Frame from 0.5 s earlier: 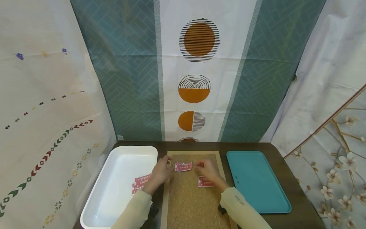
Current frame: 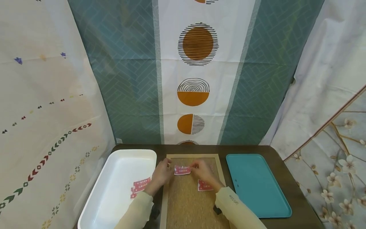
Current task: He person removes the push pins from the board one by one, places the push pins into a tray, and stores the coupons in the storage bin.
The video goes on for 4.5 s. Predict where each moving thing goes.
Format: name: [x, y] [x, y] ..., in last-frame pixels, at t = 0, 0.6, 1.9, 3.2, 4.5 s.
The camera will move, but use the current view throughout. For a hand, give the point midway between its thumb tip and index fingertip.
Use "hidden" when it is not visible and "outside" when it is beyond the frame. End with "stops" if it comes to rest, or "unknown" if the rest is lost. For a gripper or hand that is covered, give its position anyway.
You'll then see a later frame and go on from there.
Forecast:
right hand: [188, 168] [187, 168] [181, 167] stops

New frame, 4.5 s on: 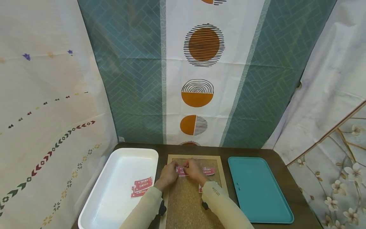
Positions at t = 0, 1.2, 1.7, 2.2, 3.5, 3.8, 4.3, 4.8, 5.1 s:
pink paper coupon: [181, 171] [181, 171] [182, 172] [182, 172] [179, 168] [178, 167] [172, 166] [166, 168] [163, 170]
small push pin: [184, 167] [184, 167] [184, 166] [184, 166] [196, 168] [199, 167] [207, 169] [214, 170] [217, 171]
left hand: [177, 170] [176, 170] [176, 170] [175, 169] [171, 164] [170, 164] [164, 164] [158, 166] [154, 167]
right hand: [181, 168] [182, 168] [183, 167] [183, 167] [195, 169] [198, 169] [206, 171] [213, 172] [216, 173]

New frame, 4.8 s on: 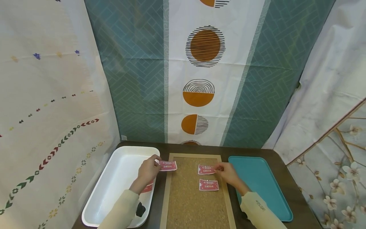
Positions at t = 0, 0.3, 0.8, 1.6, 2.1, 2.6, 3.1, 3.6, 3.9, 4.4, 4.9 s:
pink paper coupon: [168, 165] [165, 167] [160, 169] [150, 170] [146, 175] [146, 177] stops
small push pin: [214, 169] [217, 169] [223, 173] [233, 177] [237, 180] [237, 183] hidden hidden hidden hidden hidden
left hand: [160, 164] [156, 164] [151, 166] [141, 170] [137, 175] [136, 177] [139, 172] [150, 167] [156, 166] [166, 165] [172, 169]
right hand: [213, 171] [216, 172] [222, 174] [231, 177] [236, 181] [237, 184] [236, 180] [229, 177] [223, 176] [216, 176] [212, 177]

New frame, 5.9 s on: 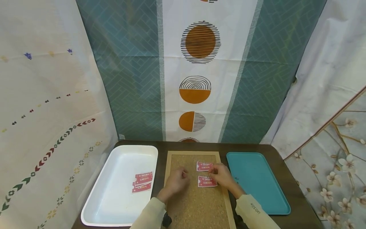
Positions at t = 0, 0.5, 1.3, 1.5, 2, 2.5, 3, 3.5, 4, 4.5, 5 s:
left hand: [186, 176] [191, 179] [197, 179] [198, 179] [200, 179] stops

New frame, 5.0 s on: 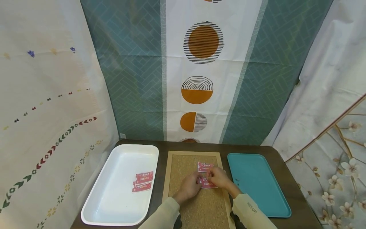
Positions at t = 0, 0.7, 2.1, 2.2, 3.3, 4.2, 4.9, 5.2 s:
pink paper coupon: [208, 183] [207, 182] [190, 167] [188, 165] [172, 161] [157, 162] [146, 169] [146, 171]
small push pin: [208, 177] [207, 176] [217, 172] [218, 172] [231, 171] [237, 176] [240, 180] [240, 180]
left hand: [201, 181] [200, 180] [183, 166] [180, 164] [163, 161] [147, 163] [138, 170] [137, 173]
right hand: [206, 179] [206, 178] [216, 174] [217, 174] [229, 171] [237, 177] [239, 181] [240, 182]

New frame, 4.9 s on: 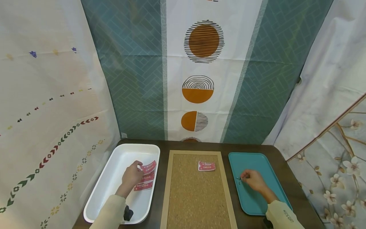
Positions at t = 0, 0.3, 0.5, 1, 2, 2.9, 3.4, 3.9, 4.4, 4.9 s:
left hand: [139, 169] [139, 172] [138, 172] [145, 165] [169, 160] [183, 164] [189, 165] [192, 166] [196, 167] [197, 167]
right hand: [241, 180] [241, 181] [240, 181] [238, 176] [225, 172] [215, 170] [212, 168] [210, 167] [209, 166] [206, 164]

